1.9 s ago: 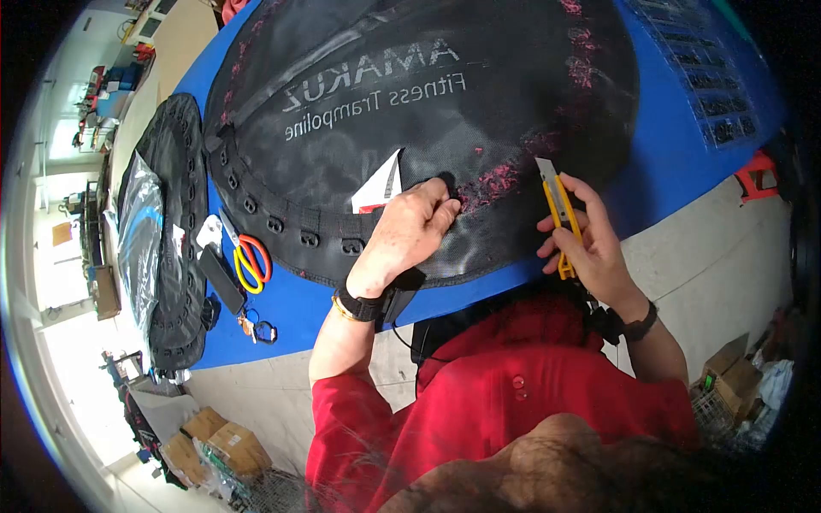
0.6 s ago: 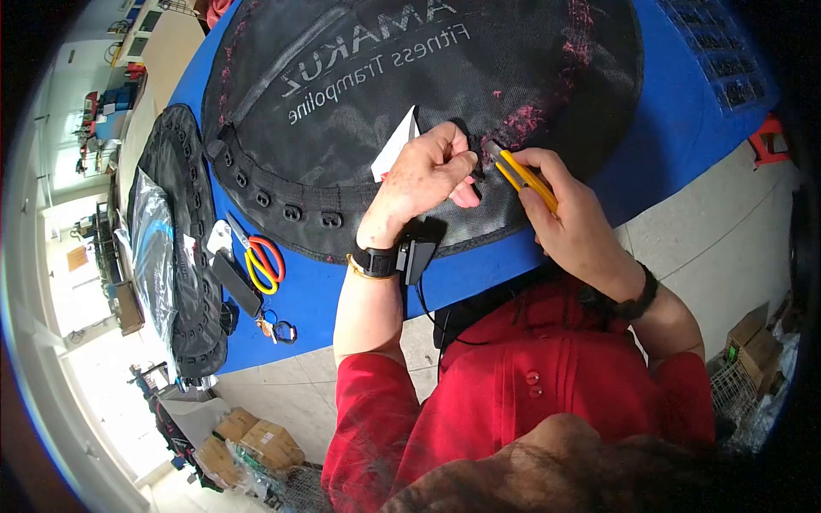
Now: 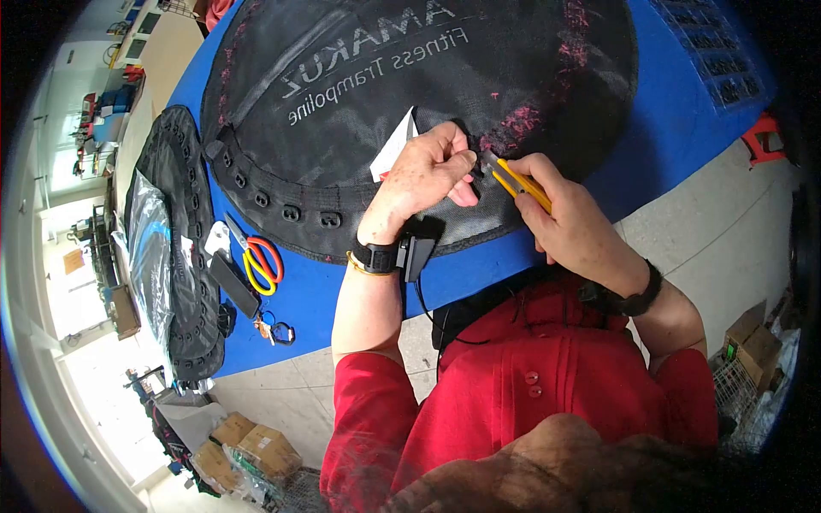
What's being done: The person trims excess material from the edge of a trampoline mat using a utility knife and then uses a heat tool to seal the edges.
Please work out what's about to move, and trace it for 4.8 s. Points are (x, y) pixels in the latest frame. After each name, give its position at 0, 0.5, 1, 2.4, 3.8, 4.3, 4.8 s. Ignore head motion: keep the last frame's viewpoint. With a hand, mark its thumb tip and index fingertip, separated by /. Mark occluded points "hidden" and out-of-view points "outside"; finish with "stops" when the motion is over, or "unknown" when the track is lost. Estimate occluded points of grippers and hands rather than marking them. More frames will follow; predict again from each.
yellow utility knife: (521, 185) (522, 194) (524, 192) (523, 182) (520, 165) (519, 167) (525, 187)
left hand: (474, 155)/(462, 162) (479, 155)/(464, 161) (476, 150)/(467, 154) (476, 147)/(465, 155) (472, 146)/(466, 148) stops
right hand: (522, 198)/(520, 173) (528, 210)/(522, 183) (529, 208)/(526, 178) (523, 196)/(521, 171) (523, 179)/(522, 152) (520, 181)/(518, 155) (528, 201)/(526, 178)

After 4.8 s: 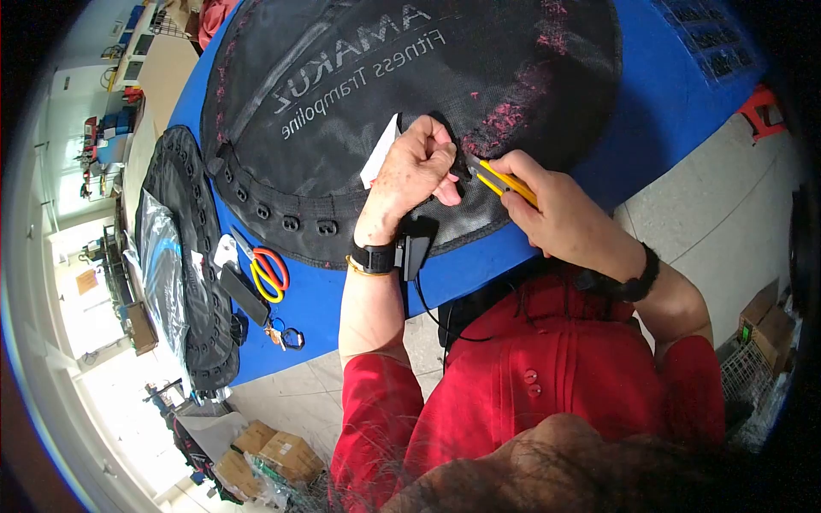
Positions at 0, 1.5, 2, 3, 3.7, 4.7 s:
yellow utility knife: (504, 183) (500, 161) (502, 167) (533, 160) (496, 299) (524, 150)
right hand: (509, 197)/(505, 174) (504, 175)/(501, 149) (506, 173)/(496, 147) (522, 173)/(526, 139) (539, 502)/(483, 191) (521, 184)/(516, 123)

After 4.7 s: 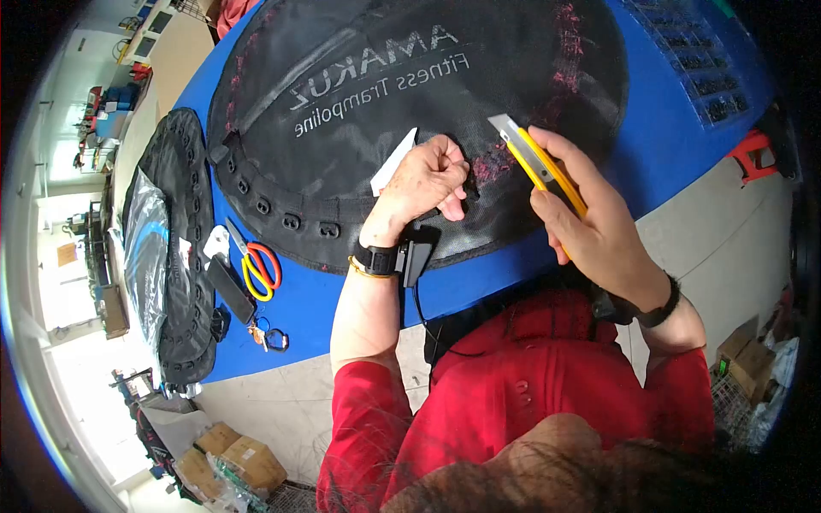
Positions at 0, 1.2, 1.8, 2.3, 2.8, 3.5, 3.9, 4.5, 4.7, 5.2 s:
yellow utility knife: (541, 173) (513, 181) (516, 191) (514, 176) (512, 177) (517, 194) (514, 205) (513, 206) (512, 206) (516, 181)
left hand: (466, 166)/(463, 167) (469, 162)/(461, 168) (466, 165)/(461, 169) (464, 166)/(461, 169) (465, 165)/(461, 170) (468, 163)/(462, 168) (466, 161)/(461, 168) (482, 162)/(459, 184) (473, 166)/(460, 186) (469, 166)/(457, 190)
right hand: (538, 202)/(535, 149) (521, 200)/(510, 157) (525, 204)/(510, 167) (522, 188)/(508, 154) (520, 190)/(506, 156) (523, 205)/(509, 177) (523, 222)/(507, 185) (522, 225)/(508, 185) (524, 224)/(508, 185) (524, 198)/(511, 158)

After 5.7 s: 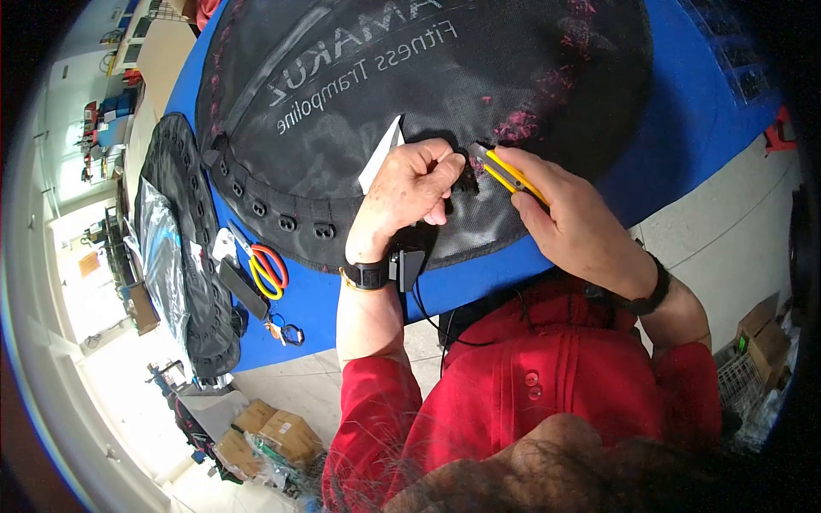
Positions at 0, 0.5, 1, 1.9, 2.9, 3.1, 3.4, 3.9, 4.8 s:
yellow utility knife: (512, 177) (512, 192) (515, 209) (512, 178) (511, 195) (514, 202) (517, 217) (519, 220) (511, 205)
right hand: (523, 193)/(508, 151) (521, 206)/(505, 165) (527, 228)/(510, 185) (522, 196)/(508, 152) (520, 211)/(507, 171) (523, 218)/(507, 177) (527, 235)/(508, 193) (530, 237)/(515, 196) (516, 222)/(503, 179)

